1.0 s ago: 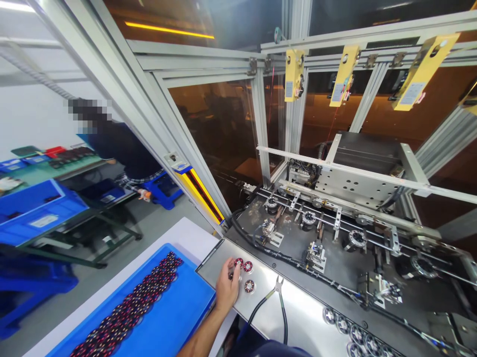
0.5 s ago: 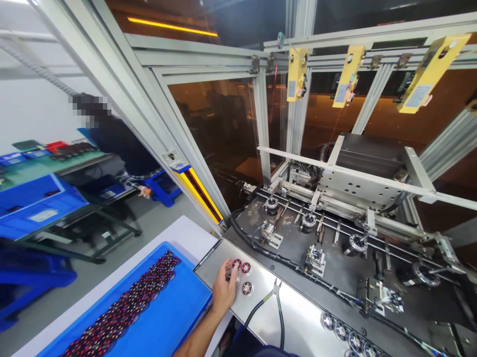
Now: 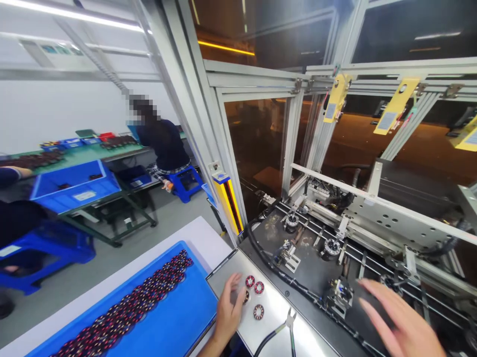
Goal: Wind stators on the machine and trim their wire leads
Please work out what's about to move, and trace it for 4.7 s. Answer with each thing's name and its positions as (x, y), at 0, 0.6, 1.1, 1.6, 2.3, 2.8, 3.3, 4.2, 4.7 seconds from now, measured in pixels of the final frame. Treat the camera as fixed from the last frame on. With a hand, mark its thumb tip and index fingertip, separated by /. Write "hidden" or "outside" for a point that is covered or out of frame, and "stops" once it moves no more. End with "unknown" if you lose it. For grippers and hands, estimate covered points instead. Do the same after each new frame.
left hand: (243, 287)/(238, 275) (225, 278)/(219, 265) (289, 235)/(292, 219) (289, 235)/(295, 223) (306, 238)/(307, 225) (333, 269)/(335, 251) (332, 269)/(336, 251) (400, 325)/(399, 301) (400, 327)/(396, 293)
right hand: (367, 310)/(361, 288) (293, 227)/(294, 226) unknown

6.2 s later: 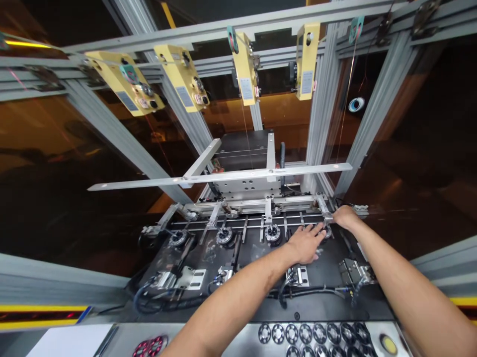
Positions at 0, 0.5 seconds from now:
right hand: (326, 215)/(330, 215) (331, 226)/(333, 227)

